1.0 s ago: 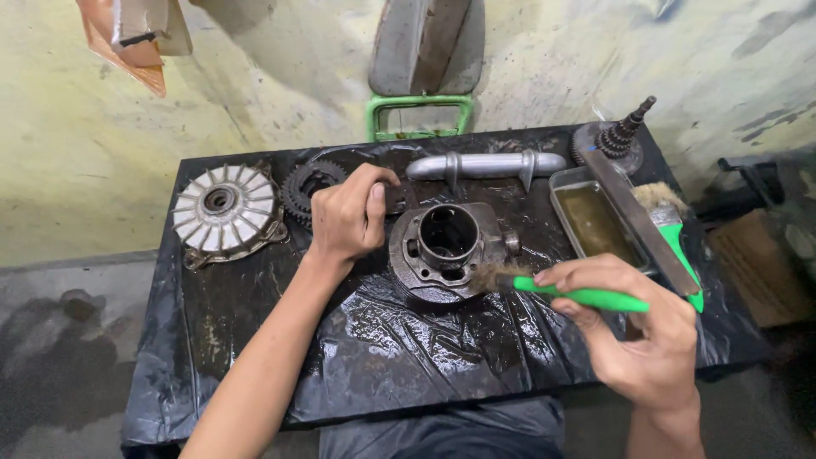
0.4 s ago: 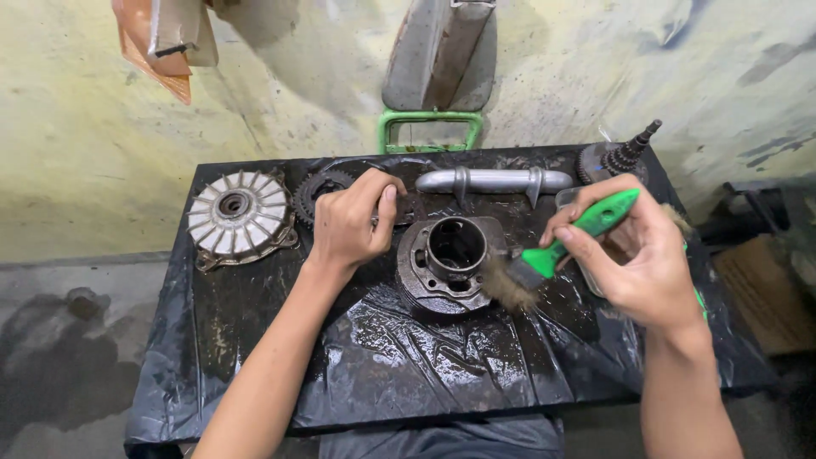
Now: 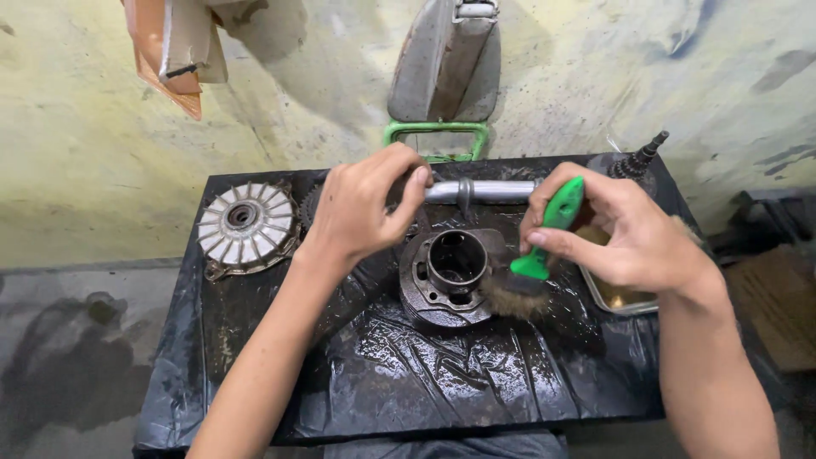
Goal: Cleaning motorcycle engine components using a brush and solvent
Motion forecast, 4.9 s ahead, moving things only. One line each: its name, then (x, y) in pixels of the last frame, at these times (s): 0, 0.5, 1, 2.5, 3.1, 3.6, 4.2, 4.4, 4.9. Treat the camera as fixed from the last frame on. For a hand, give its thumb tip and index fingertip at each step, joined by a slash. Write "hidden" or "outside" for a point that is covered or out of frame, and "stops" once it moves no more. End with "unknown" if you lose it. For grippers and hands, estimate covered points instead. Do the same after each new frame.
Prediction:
green-handled paintbrush with dirty bristles: (537, 254) (534, 238) (539, 238) (551, 227) (547, 221) (574, 188) stops
left hand: (421, 170)/(417, 180) (470, 121)/(459, 141) (502, 202)/(501, 169) (502, 194)/(511, 204) (498, 184)/(506, 210) (496, 276)/(471, 232) (482, 292)/(465, 234) (468, 292)/(463, 228) (501, 265)/(444, 220)
right hand: (534, 238)/(533, 220) (535, 206)/(543, 202) (540, 203)/(542, 198) (546, 190)/(543, 186) (549, 184)/(547, 179) (604, 143)/(606, 140) stops

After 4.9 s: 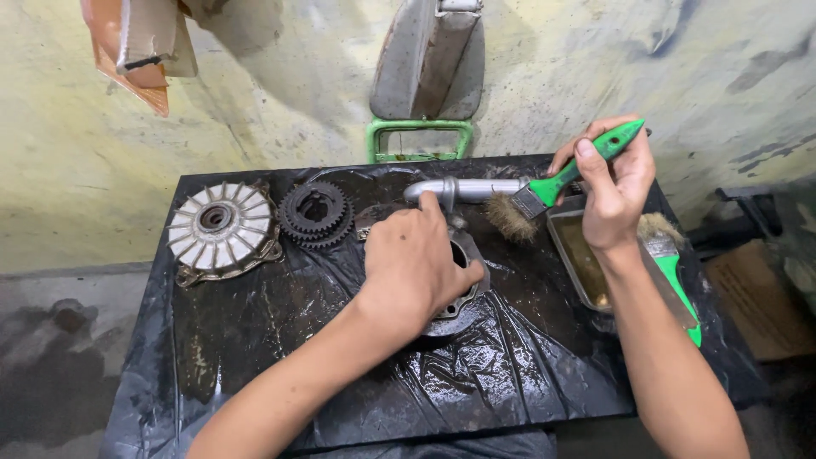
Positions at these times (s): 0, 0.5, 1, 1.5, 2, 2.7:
green-handled paintbrush with dirty bristles: (558, 184) (547, 200) (524, 212) (525, 237) (533, 292) (544, 346)
metal engine cylinder block: (446, 279) (445, 279) (449, 281) (441, 284) (440, 286) (437, 299)
left hand: (485, 265)/(426, 220) (464, 296)/(434, 233) (453, 287)/(444, 229) (452, 298)/(453, 238) (452, 305)/(454, 238) (526, 270)/(472, 269)
right hand: (586, 136)/(589, 137) (578, 151)/(575, 149) (532, 168)/(535, 162) (523, 206)/(525, 194) (548, 282)/(564, 274) (566, 342)/(590, 342)

